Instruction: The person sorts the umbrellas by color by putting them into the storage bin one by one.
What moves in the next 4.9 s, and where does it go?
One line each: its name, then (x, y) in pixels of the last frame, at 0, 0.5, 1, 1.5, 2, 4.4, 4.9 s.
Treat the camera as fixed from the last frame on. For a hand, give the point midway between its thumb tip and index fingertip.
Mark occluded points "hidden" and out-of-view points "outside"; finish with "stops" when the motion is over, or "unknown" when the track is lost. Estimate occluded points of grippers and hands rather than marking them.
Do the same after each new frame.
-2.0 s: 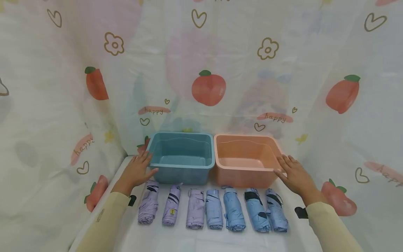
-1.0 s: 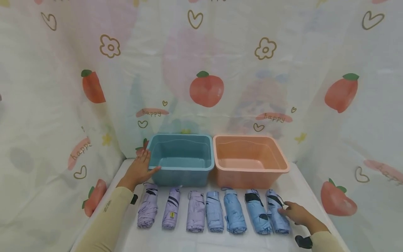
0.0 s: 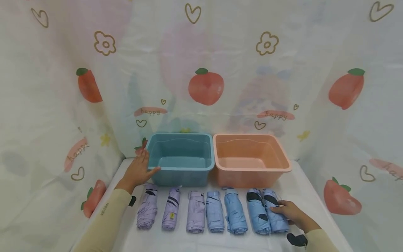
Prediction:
light blue umbrella with black patches: (275, 211) (281, 213) (291, 204) (276, 168) (256, 153) hidden hidden
right hand: (280, 206) (284, 205) (293, 194) (278, 162) (258, 147) unknown

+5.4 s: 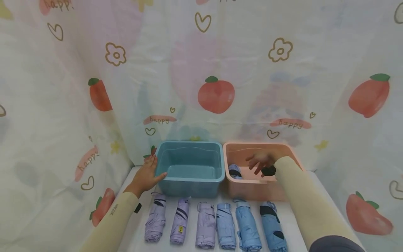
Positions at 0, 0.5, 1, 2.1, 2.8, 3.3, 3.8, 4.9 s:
blue umbrella with black band: (273, 228) (273, 228) (273, 228) (272, 228) (278, 226) (293, 220) (299, 195) (269, 166)
right hand: (255, 161) (274, 165) (288, 188) (275, 217) (282, 216) (298, 210) (303, 186) (270, 159)

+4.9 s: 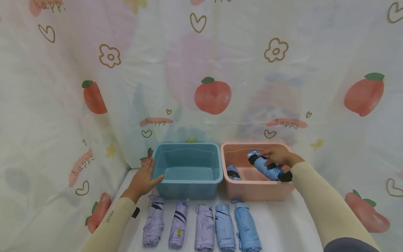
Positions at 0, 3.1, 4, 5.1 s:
blue umbrella with black band: (267, 167) (247, 174) stops

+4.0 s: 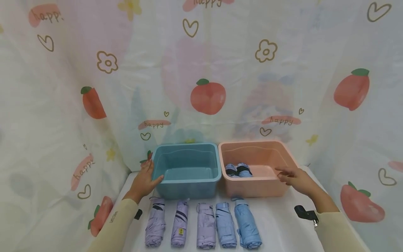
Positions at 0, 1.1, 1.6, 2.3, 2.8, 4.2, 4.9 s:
plain blue folded umbrella: (247, 224) (247, 224) (243, 225) (246, 224) (258, 214) (273, 158) (267, 167)
right hand: (282, 172) (254, 215) (246, 215) (247, 214) (259, 203) (273, 152) (270, 164)

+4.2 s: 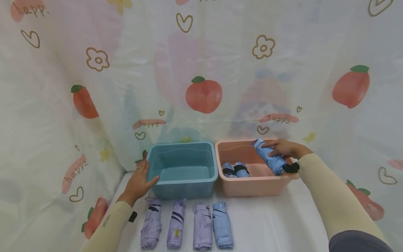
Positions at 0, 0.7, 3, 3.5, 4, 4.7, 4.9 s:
plain blue folded umbrella: (271, 157) (264, 166) hidden (251, 170) stops
right hand: (271, 151) (267, 163) unknown

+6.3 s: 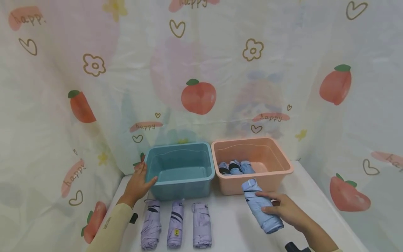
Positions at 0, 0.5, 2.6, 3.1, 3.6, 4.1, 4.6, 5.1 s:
pale blue umbrella with thin stripes: (262, 206) (275, 168) hidden hidden (257, 168) stops
right hand: (264, 200) (277, 164) unknown

